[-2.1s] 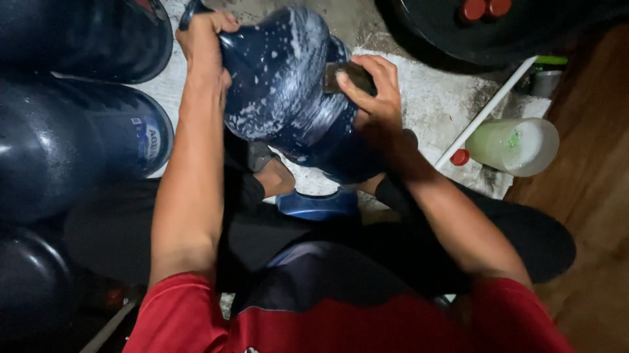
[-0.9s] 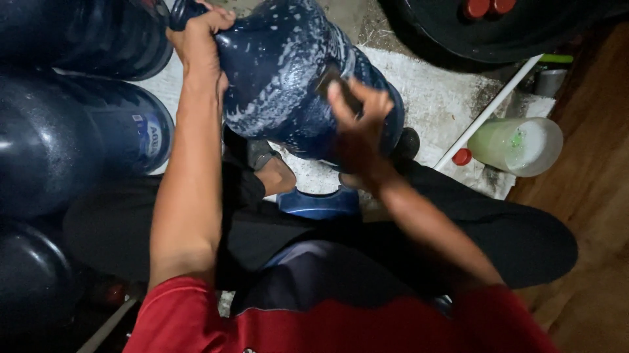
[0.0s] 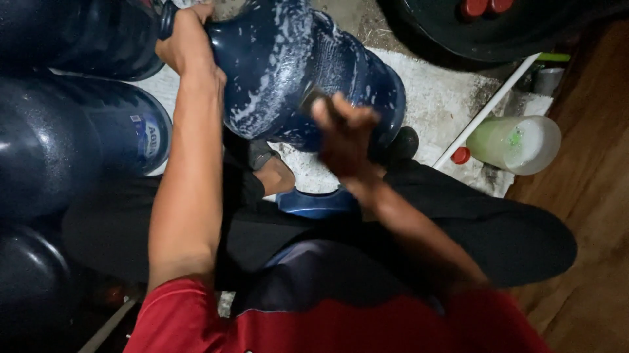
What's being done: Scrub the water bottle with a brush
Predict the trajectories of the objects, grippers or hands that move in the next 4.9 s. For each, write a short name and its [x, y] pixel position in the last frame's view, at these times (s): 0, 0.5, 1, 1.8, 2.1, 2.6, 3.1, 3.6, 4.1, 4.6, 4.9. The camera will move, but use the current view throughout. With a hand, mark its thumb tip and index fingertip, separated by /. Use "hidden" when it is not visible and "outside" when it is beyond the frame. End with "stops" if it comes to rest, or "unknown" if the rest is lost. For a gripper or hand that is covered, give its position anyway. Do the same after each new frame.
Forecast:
large blue water bottle: [305, 75] [315, 59] [305, 83] [310, 87] [295, 90] [294, 94] [303, 79] [289, 97] [291, 81] [290, 83] [283, 92]
dark scrub brush: [322, 106] [320, 130] [308, 139] [310, 148] [367, 80] [336, 140] [335, 142] [335, 140] [331, 139] [320, 149] [355, 93]
left hand: [204, 14]/[166, 26] [232, 25]/[216, 11] [213, 27]/[206, 25] [218, 31]/[207, 27] [207, 30]/[197, 30] [210, 23]/[182, 35] [203, 42]/[187, 28] [208, 22]/[169, 33] [196, 38]/[179, 18] [202, 17]/[167, 27] [200, 30]/[183, 29]
right hand: [320, 113]/[328, 121] [331, 139]/[320, 135] [323, 147]/[308, 139] [326, 161]/[314, 148] [363, 101]/[363, 80] [350, 151]/[332, 141] [357, 155]/[341, 144] [344, 171]/[331, 146] [349, 154]/[332, 139] [344, 171]/[318, 153] [344, 120]/[352, 97]

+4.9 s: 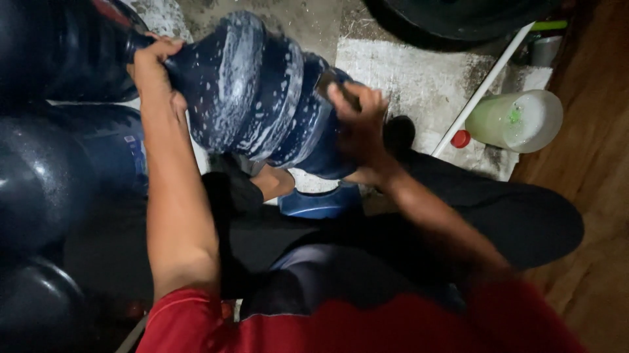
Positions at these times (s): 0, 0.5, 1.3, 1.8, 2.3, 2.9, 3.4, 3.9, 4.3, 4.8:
large blue water bottle: [267, 96] [270, 94] [257, 102] [266, 93] [255, 99] [252, 109] [256, 88] [250, 101] [254, 99] [254, 103]
dark scrub brush: [336, 91] [312, 153] [317, 134] [318, 139] [321, 134] [324, 107] [302, 145] [323, 89] [331, 90] [322, 117]
left hand: [176, 44]/[159, 45] [168, 61]/[152, 42] [175, 47]/[154, 45] [165, 59]/[147, 37] [171, 33]/[139, 36] [164, 46]/[147, 37] [153, 29]/[116, 49] [163, 45]/[144, 38] [165, 46]/[146, 37] [171, 47]/[151, 36]
right hand: [328, 119]/[332, 95] [340, 174]/[311, 152] [330, 155]/[312, 137] [333, 147]/[320, 130] [323, 144]/[314, 128] [317, 133]/[316, 107] [326, 159]/[296, 142] [314, 113]/[313, 96] [317, 123]/[315, 101] [311, 125]/[309, 128]

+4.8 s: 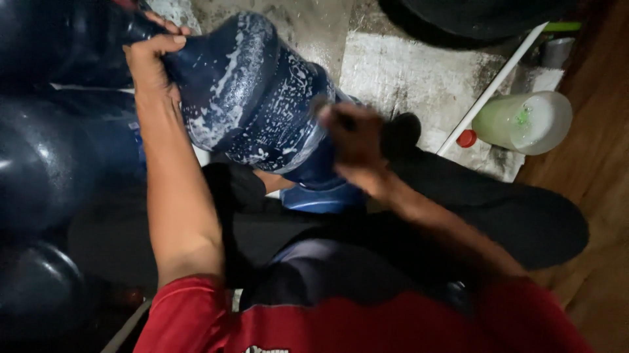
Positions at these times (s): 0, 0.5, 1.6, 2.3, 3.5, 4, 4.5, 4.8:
large blue water bottle: [263, 98] [264, 85] [270, 62] [259, 49] [265, 69] [263, 64] [260, 64] [265, 65]
dark scrub brush: [332, 113] [353, 114] [371, 63] [322, 124] [342, 111] [325, 122] [343, 76] [340, 109]
left hand: [182, 38]/[162, 27] [164, 32]/[147, 24] [159, 51]/[136, 40] [140, 30]/[125, 52] [156, 13]/[148, 6] [145, 9]/[98, 10] [151, 6]/[117, 1] [160, 6]/[102, 10]
right hand: [321, 121]/[318, 124] [348, 127]/[350, 109] [372, 80]/[377, 51] [328, 136]/[323, 121] [361, 116]/[336, 111] [336, 128]/[327, 117] [336, 92]/[352, 67] [329, 119]/[348, 90]

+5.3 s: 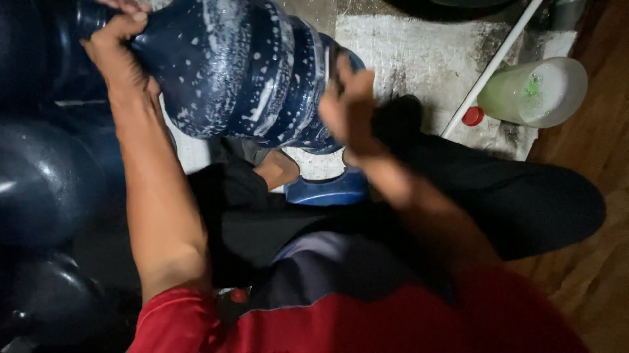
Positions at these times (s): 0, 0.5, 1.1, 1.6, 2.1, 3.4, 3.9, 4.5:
large blue water bottle: [251, 71] [255, 72] [246, 79] [244, 79] [244, 68] [238, 74] [235, 67] [230, 52]
dark scrub brush: [336, 71] [321, 82] [339, 88] [332, 109] [347, 74] [322, 126] [333, 103] [323, 80]
left hand: [143, 20]/[119, 17] [151, 19]/[129, 17] [125, 32]/[104, 17] [117, 19]/[91, 48] [116, 41]/[96, 27] [120, 16]/[117, 12] [117, 36]/[91, 12] outside/[70, 12]
right hand: [332, 90]/[343, 58] [316, 103]/[329, 69] [341, 105]/[340, 104] [343, 139]/[326, 108] [351, 101]/[338, 75] [342, 136]/[321, 124] [349, 126]/[328, 98] [328, 93]/[317, 79]

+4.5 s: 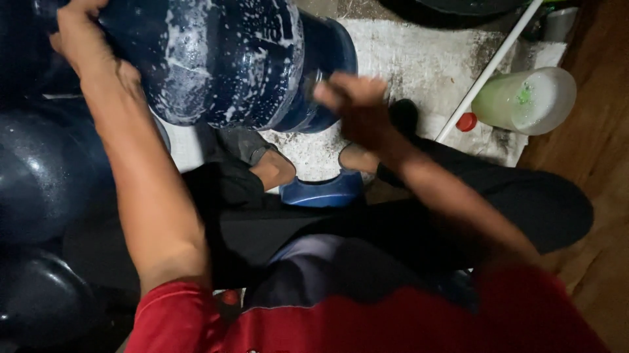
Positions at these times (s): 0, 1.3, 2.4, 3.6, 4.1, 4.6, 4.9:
large blue water bottle: [231, 59] [240, 77] [237, 75] [249, 67] [276, 62] [336, 66] [334, 58]
dark scrub brush: [324, 88] [325, 49] [369, 86] [335, 49] [356, 42] [406, 25] [344, 14]
left hand: [102, 3]/[70, 15] [126, 26]/[108, 23] [98, 39]/[101, 35] [134, 20]/[104, 11] [95, 34]/[113, 41] [210, 60]/[223, 51] [206, 66]/[214, 63]
right hand: [329, 101]/[318, 88] [330, 64]/[321, 41] [368, 98]/[367, 80] [342, 75]/[342, 41] [394, 68]/[393, 43] [426, 69]/[421, 1] [361, 64]/[338, 2]

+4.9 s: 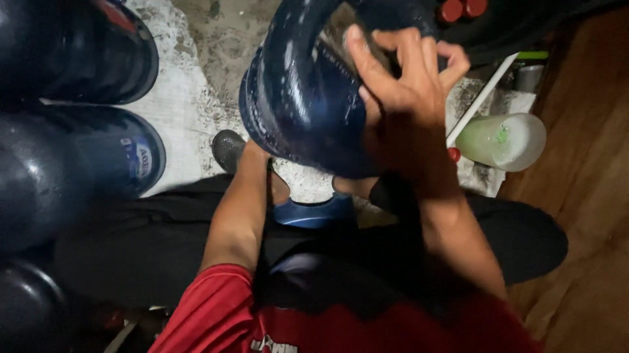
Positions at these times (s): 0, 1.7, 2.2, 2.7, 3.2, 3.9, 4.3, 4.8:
large blue water bottle: [329, 83] [292, 104] [296, 104] [297, 114] [303, 118] [271, 85] [276, 85] [276, 98]
dark scrub brush: [354, 41] hidden [203, 88] [247, 36] [319, 6] [316, 5] [267, 95] [290, 146]
left hand: [208, 79]/[216, 77] [264, 130]/[168, 89] [255, 135]/[153, 91] [260, 132]/[154, 100] [288, 140]/[182, 104] [237, 136]/[180, 102] [216, 105]/[177, 61] [221, 133]/[191, 93]

